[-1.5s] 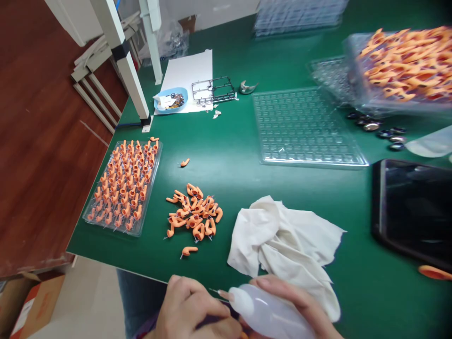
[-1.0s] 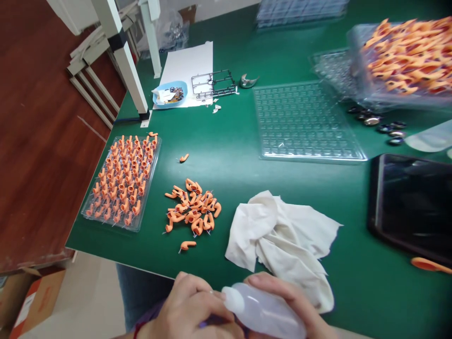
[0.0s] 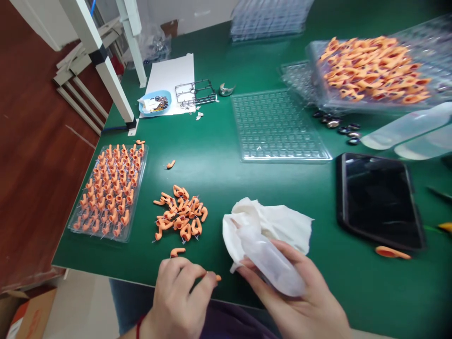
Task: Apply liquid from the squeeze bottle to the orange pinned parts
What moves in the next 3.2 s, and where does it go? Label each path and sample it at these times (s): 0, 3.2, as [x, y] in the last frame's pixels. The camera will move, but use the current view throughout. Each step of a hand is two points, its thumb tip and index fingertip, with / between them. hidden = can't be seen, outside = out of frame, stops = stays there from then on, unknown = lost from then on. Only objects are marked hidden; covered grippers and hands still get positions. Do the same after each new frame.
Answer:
white cloth: [267, 229] [261, 240]
orange pinned part: [177, 251] [190, 266]
left hand: [208, 276]/[217, 275] [181, 278]/[191, 269]

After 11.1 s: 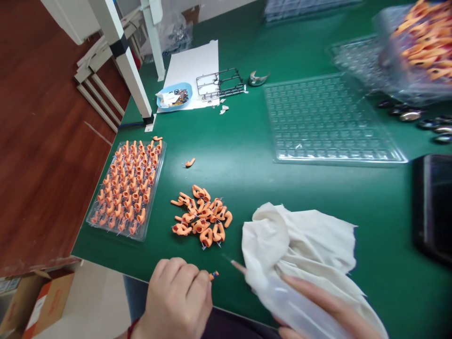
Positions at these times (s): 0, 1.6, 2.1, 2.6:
white cloth: [300, 250] [300, 250] [300, 250] [296, 238]
orange pinned part: [212, 276] outside outside [228, 293]
left hand: [204, 276]/[213, 280] outside outside [219, 287]/[228, 295]

